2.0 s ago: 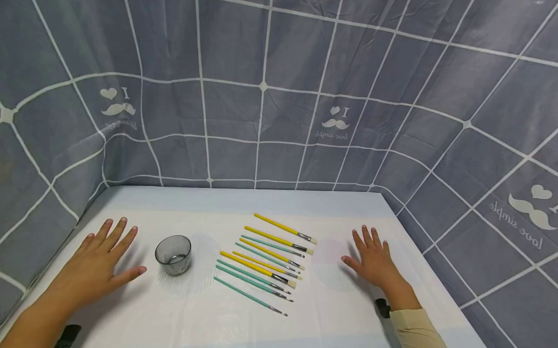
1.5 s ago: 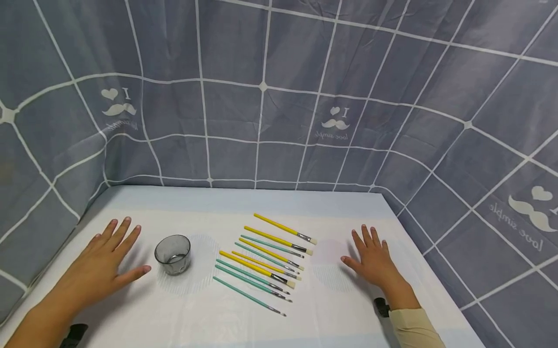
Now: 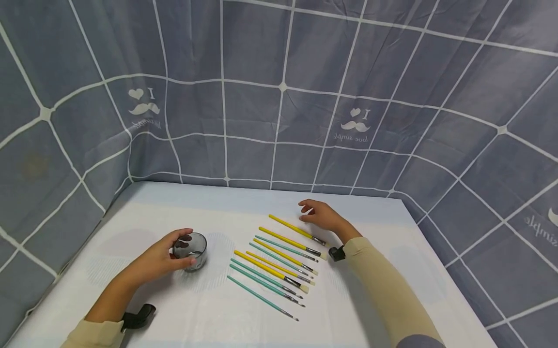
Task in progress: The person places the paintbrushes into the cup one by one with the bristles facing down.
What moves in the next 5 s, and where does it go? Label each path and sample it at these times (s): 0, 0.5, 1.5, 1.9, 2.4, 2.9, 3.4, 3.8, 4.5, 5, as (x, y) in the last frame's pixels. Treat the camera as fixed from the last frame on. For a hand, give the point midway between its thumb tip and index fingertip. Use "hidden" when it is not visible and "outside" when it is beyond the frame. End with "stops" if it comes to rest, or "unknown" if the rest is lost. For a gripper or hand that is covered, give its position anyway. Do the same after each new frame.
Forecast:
large yellow paintbrush: (299, 230) (299, 230) (299, 230) (297, 230) (298, 229) (295, 224) (289, 220) (286, 214) (271, 206) (253, 200)
right hand: (296, 211) (280, 213) (269, 219) (270, 220) (270, 216) (268, 208) (265, 195) (266, 184) (265, 170) (258, 163)

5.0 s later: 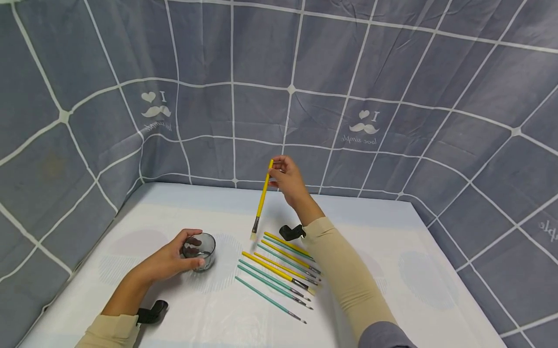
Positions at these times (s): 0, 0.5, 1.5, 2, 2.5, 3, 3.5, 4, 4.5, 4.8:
large yellow paintbrush: (262, 201) (241, 198) (208, 222) stops
right hand: (267, 165) (252, 163) (215, 188) (217, 190) (243, 198) (256, 213) (263, 227) (265, 235) stops

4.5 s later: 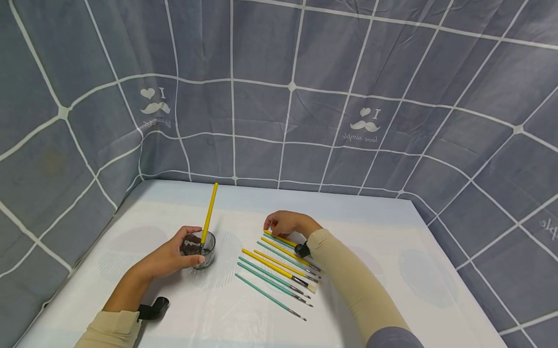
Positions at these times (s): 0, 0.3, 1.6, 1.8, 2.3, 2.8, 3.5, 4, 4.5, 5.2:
large yellow paintbrush: (296, 246) (297, 244) (285, 231) (279, 226) (262, 220) (246, 214) (224, 203) (213, 218) (209, 223) (209, 223)
right hand: (266, 235) (266, 234) (259, 200) (258, 195) (254, 183) (247, 172) (235, 165) (219, 182) (213, 190) (234, 201)

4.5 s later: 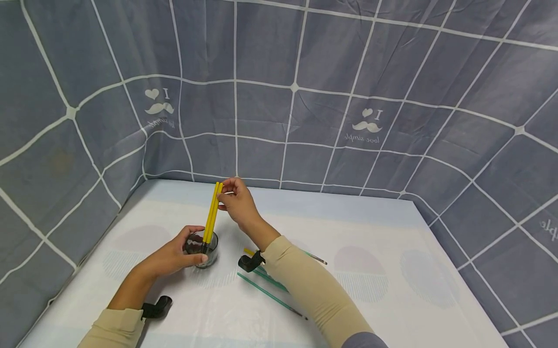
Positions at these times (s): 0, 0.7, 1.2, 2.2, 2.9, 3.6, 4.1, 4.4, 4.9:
thin teal paintbrush: (296, 249) (296, 249) (296, 249) (296, 249) (296, 247) (296, 246) (293, 240) (283, 235) (258, 221)
right hand: (216, 190) (237, 200) (261, 216) (266, 237) (268, 240) (270, 229) (264, 215) (260, 204) (252, 186)

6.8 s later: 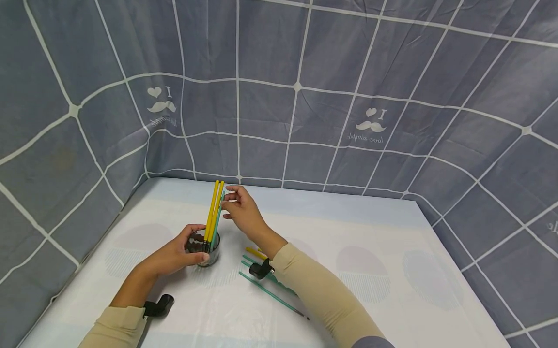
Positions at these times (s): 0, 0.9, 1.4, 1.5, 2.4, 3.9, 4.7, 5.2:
thin yellow paintbrush: (295, 254) (295, 254) (295, 254) (295, 254) (296, 254) (276, 235) (244, 209) (227, 215)
right hand: (221, 196) (259, 225) (263, 238) (263, 239) (267, 240) (265, 201) (253, 176) (237, 184)

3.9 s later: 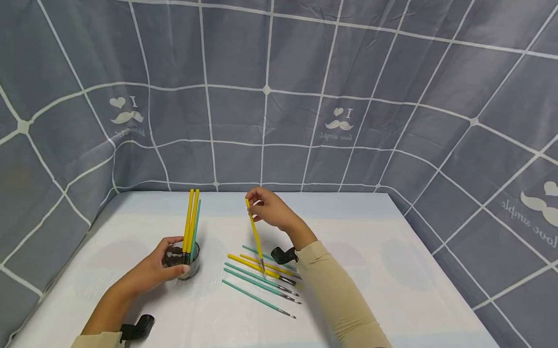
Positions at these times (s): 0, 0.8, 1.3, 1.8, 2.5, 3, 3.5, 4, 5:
thin yellow paintbrush: (256, 238) (222, 214) (204, 222) (196, 236) stops
thin teal paintbrush: (275, 261) (275, 261) (275, 261) (275, 261) (275, 261) (275, 261) (275, 261) (274, 259) (255, 247)
right hand: (243, 205) (229, 181) (213, 190) (201, 204) (236, 231) (242, 248) (245, 251) (246, 246) (233, 214)

